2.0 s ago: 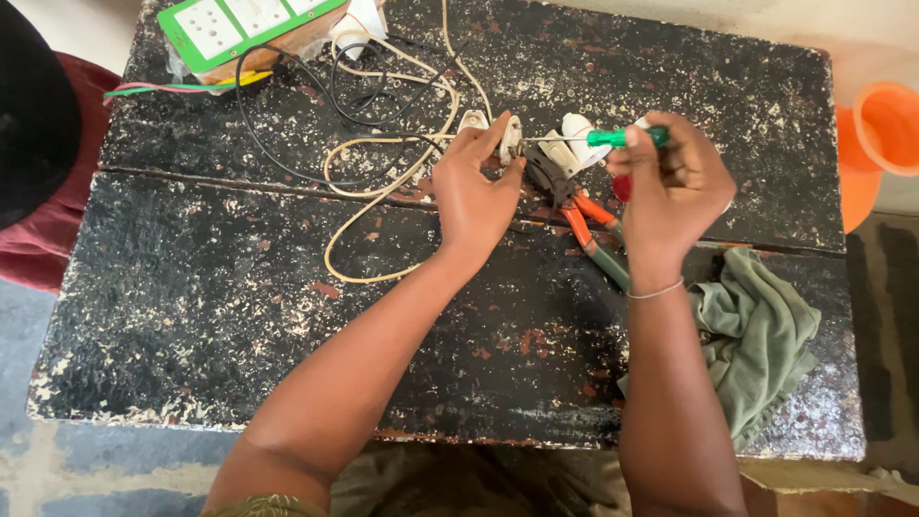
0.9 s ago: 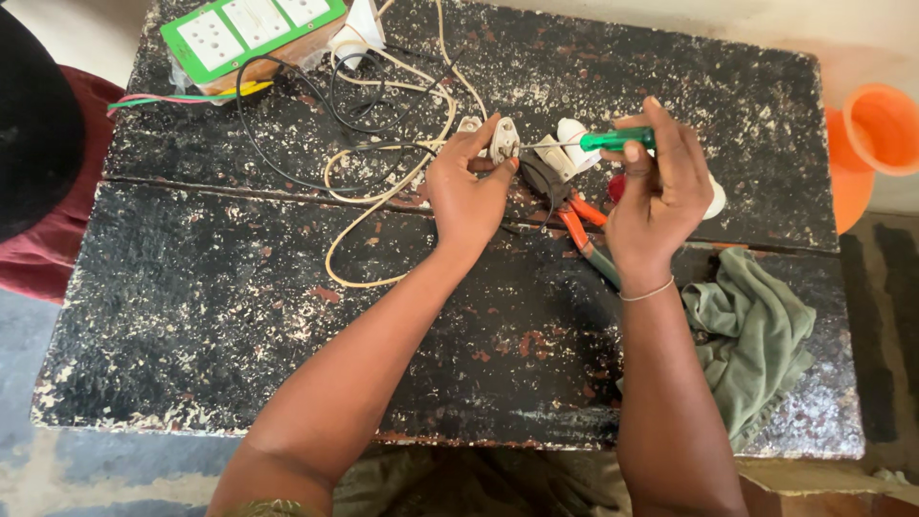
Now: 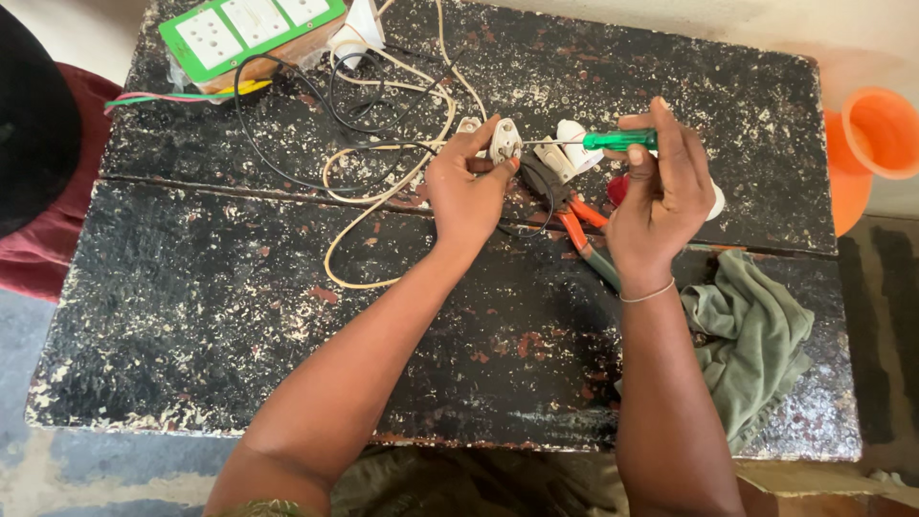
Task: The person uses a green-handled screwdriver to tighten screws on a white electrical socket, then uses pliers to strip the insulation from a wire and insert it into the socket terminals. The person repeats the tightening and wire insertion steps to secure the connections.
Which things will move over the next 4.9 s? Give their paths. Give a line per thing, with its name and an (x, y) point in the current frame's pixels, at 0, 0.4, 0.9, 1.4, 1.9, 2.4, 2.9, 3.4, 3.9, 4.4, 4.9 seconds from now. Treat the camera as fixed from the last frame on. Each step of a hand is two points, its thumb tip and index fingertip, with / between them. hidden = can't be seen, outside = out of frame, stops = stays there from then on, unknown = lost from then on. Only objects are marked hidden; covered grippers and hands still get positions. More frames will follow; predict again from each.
green-handled screwdriver: (595, 141) (590, 143) (591, 147) (612, 145) (611, 147) (605, 138) (616, 138) stops
right hand: (636, 136)/(654, 94) (631, 139)/(648, 98) (628, 139)/(641, 111) (649, 136)/(673, 115) (648, 138)/(670, 126) (639, 133)/(669, 97) (651, 136)/(688, 100) (644, 137)/(677, 103) (640, 138)/(673, 106) (639, 132)/(662, 111) (640, 132)/(669, 117)

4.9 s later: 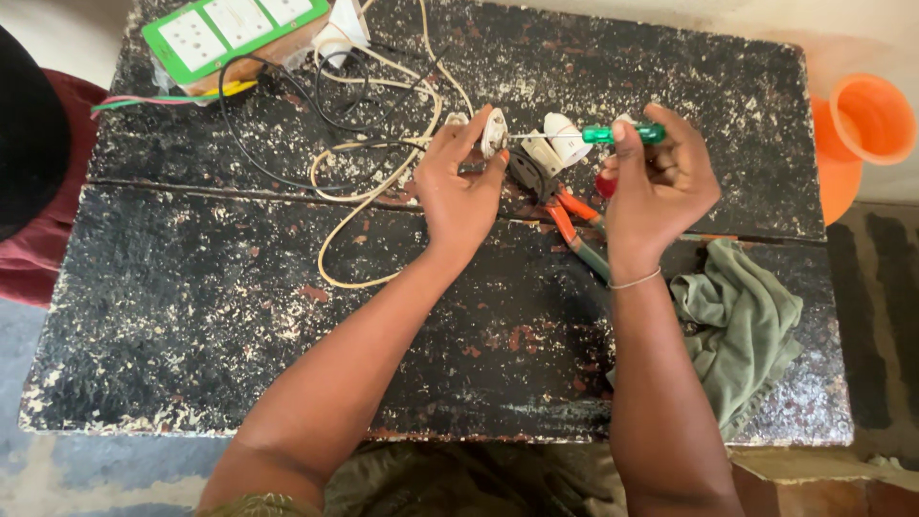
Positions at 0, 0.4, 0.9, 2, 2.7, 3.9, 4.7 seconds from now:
green-handled screwdriver: (592, 135) (588, 129) (594, 137) (707, 166) stops
left hand: (501, 159)/(491, 109) (501, 156)/(490, 106) (501, 156)/(496, 107) (499, 146)/(490, 108) (492, 140)/(483, 111) (478, 132)/(475, 112) (511, 163)/(503, 118)
right hand: (621, 126)/(649, 111) (627, 120)/(649, 88) (633, 119)/(644, 105) (727, 177)/(726, 170) (739, 144)/(735, 113) (599, 150)/(584, 122) (653, 139)/(644, 111)

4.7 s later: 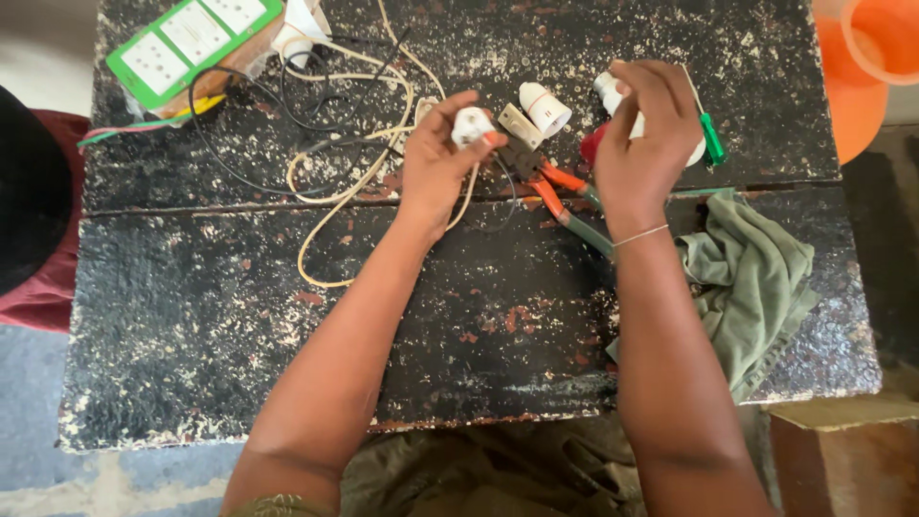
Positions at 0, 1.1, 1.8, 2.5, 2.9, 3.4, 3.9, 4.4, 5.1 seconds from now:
white plug base with metal terminals: (471, 128) (402, 132) (423, 122) (409, 115) (410, 110) (413, 107) (413, 106) (422, 116) (426, 109)
white plug cover: (427, 111) hidden hidden (450, 104) (483, 74) (463, 68) (457, 62) (429, 87) (435, 81)
left hand: (490, 140)/(477, 94) (344, 104)/(410, 92) (402, 93)/(417, 64) (394, 96)/(403, 56) (449, 122)/(412, 56) (449, 125)/(412, 53) (432, 111)/(412, 63) (392, 89)/(422, 57) (402, 102)/(402, 52)
right hand: (635, 94)/(620, 66) (446, 111)/(435, 78) (449, 133)/(428, 97) (467, 94)/(451, 68) (496, 66)/(483, 42) (473, 71)/(470, 45) (472, 69)/(466, 47) (442, 112)/(440, 84) (437, 104)/(439, 60)

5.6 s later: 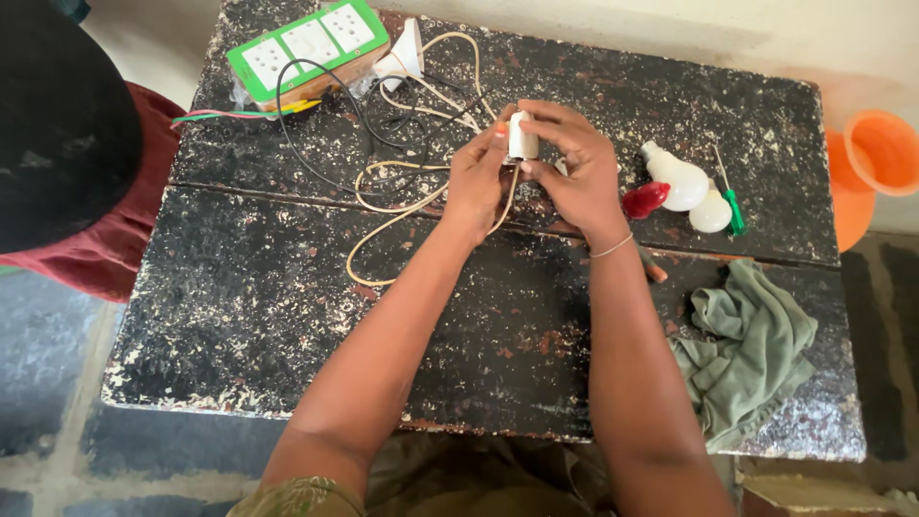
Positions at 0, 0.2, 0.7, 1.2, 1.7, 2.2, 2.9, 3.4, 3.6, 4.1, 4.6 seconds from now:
white plug base with metal terminals: (511, 141) (515, 151) (514, 163) (510, 159) (524, 149) (523, 150) (520, 149) (523, 139) (510, 134) stops
white plug cover: (524, 136) (528, 147) (527, 161) (523, 156) (535, 146) (534, 142) (530, 144) (549, 134) (550, 145) (513, 152) (560, 173)
left hand: (500, 133)/(514, 112) (496, 139)/(521, 129) (506, 142)/(527, 131) (501, 138)/(521, 137) (513, 143)/(528, 132) (509, 145)/(525, 135) (506, 145)/(523, 135) (526, 169)/(524, 121) (512, 162)/(500, 111) (509, 166)/(501, 110) (515, 154)/(498, 108)
right hand: (524, 170)/(520, 126) (533, 176)/(522, 133) (527, 192)/(525, 154) (516, 184)/(519, 154) (528, 171)/(535, 137) (528, 167)/(538, 135) (526, 165)/(538, 135) (554, 146)/(562, 115) (555, 150)/(558, 124) (511, 168)/(520, 137) (569, 145)/(555, 123)

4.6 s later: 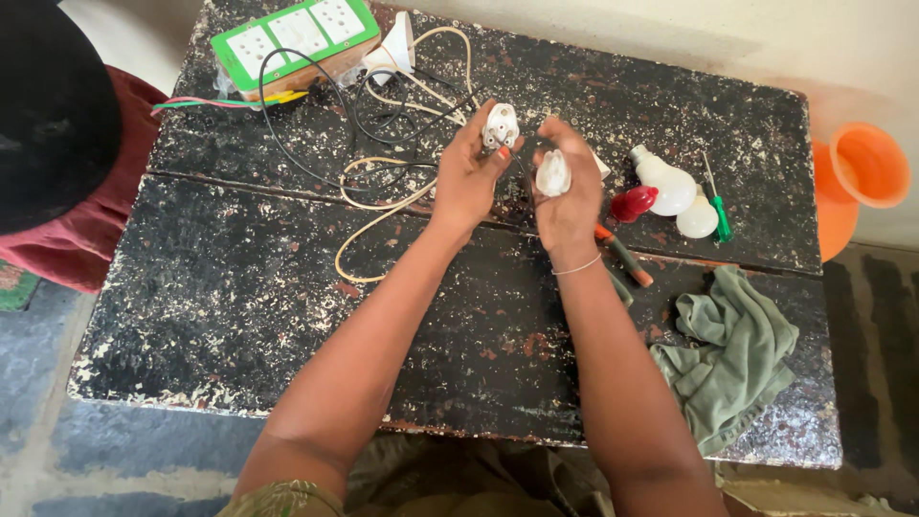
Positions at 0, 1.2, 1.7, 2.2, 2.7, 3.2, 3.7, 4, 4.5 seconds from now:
white plug base with metal terminals: (501, 126) (454, 97) (454, 98) (448, 102) (458, 107) (470, 112) (479, 116) (482, 118) (490, 122)
white plug cover: (553, 174) (536, 178) (509, 188) (507, 203) (495, 223) stops
left hand: (508, 151)/(494, 103) (450, 122)/(447, 102) (448, 121)/(446, 104) (457, 121)/(442, 101) (467, 124)/(454, 105) (473, 131)/(454, 99) (483, 130)/(469, 96) (485, 134)/(473, 99) (492, 140)/(481, 102)
right hand: (564, 146)/(551, 122) (528, 165)/(524, 151) (505, 185)/(508, 169) (512, 185)/(511, 154) (495, 177)/(499, 131) (498, 171)/(495, 154) (503, 170)/(504, 154) stops

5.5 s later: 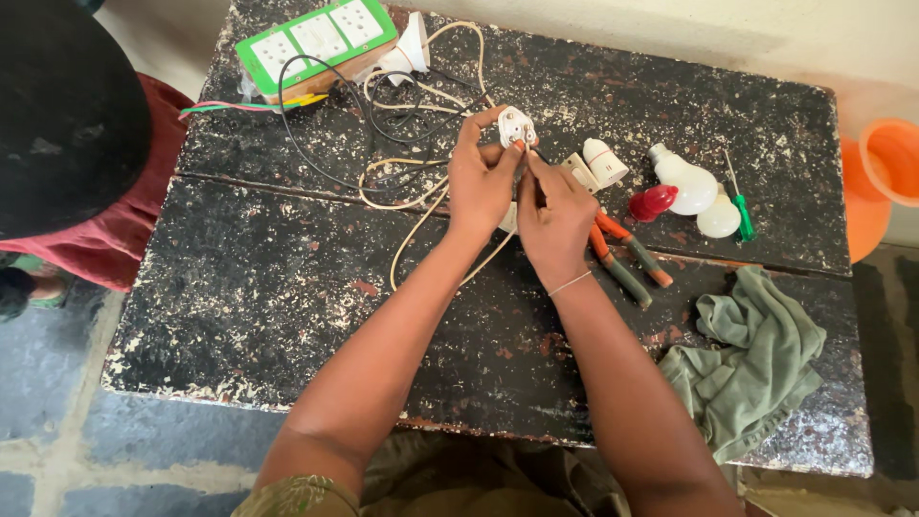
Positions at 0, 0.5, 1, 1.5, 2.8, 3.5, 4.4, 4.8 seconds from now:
white plug base with metal terminals: (515, 128) (513, 128) (518, 127) (529, 133) (524, 127) (536, 139) (515, 130) (524, 135)
right hand: (527, 171)/(529, 156) (532, 170)/(531, 154) (533, 161)/(539, 146) (541, 158)/(545, 153) (539, 154)/(542, 148) (548, 159)/(551, 157) (534, 161)/(537, 148) (542, 163)/(544, 154)

